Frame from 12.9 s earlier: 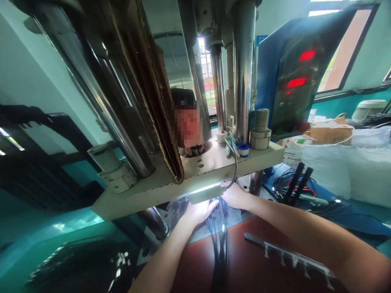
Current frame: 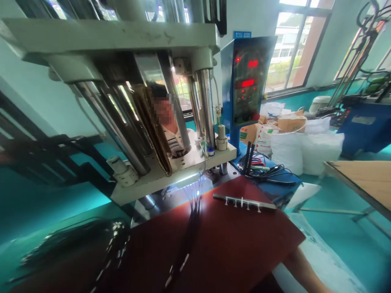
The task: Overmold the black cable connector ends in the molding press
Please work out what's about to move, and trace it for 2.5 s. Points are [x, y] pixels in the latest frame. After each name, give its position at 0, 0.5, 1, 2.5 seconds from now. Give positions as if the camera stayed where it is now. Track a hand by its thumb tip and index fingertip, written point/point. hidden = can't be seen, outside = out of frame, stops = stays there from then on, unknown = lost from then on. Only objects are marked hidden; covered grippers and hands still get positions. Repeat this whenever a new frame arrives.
long metal fixture bar: [244, 202] [244, 202] [236, 201] [237, 204]
right hand: [275, 247]/[274, 246] [277, 249]/[271, 239] [253, 210]/[247, 201] [248, 212]/[252, 212]

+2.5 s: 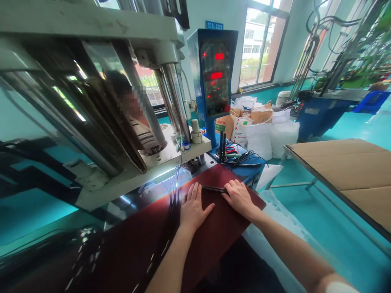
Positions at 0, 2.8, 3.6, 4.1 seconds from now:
bundle of black cables: hidden outside [203, 226] [212, 209]
right hand: [222, 193]/[226, 192] [231, 248]/[221, 248] [215, 205]/[207, 206] [223, 178]/[213, 169]

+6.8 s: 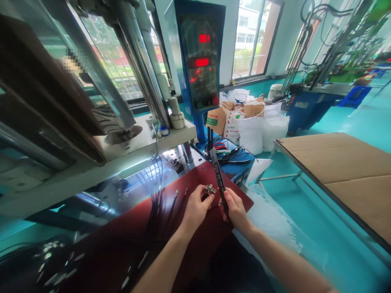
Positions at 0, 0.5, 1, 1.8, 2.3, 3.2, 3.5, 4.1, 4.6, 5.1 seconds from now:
long metal fixture bar: [220, 184] [217, 184] [216, 184] [215, 186] [210, 189] [215, 185] [215, 186] [212, 188] [214, 186] [211, 188]
bundle of black cables: [204, 198] [207, 201] [205, 201] [205, 200] [202, 201] [201, 198] [204, 201] [201, 204] stops
left hand: [214, 194]/[212, 197] [217, 197]/[215, 204] [215, 193]/[214, 198] [217, 194]/[212, 199] [215, 195]/[210, 200] [205, 187]/[204, 188] [212, 189]/[209, 197] [205, 184]/[206, 192] [208, 184]/[206, 190] [207, 183]/[203, 190]
right hand: [225, 191]/[219, 193] [224, 193]/[216, 194] [222, 192]/[215, 193] [222, 193]/[217, 185] [217, 196]/[211, 186] [221, 193]/[216, 184] [222, 194]/[216, 185] [218, 195]/[213, 185] [221, 194]/[215, 185] [218, 196]/[212, 186]

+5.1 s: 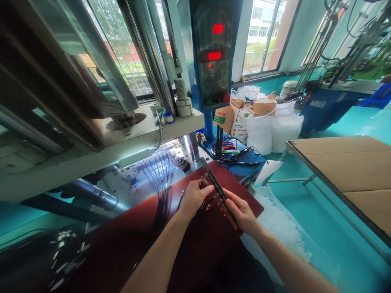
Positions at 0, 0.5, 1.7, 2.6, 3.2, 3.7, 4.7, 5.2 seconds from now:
bundle of black cables: [163, 210] [163, 210] [163, 210] [163, 210] [163, 210] [154, 200] [157, 190] [149, 189]
bundle of black cables: [206, 208] [205, 211] [199, 214] [197, 213] [196, 213] [195, 215] hidden hidden
left hand: [215, 186]/[211, 192] [211, 182]/[209, 190] [204, 184]/[208, 190] [197, 177]/[199, 184] [202, 180]/[203, 187] [167, 179]/[163, 172] [162, 175]/[162, 174] [156, 174]/[156, 169]
right hand: [227, 199]/[220, 188] [228, 198]/[221, 188] [226, 199]/[219, 190] [226, 199]/[219, 190] [220, 201]/[215, 191] [225, 203]/[225, 199] unknown

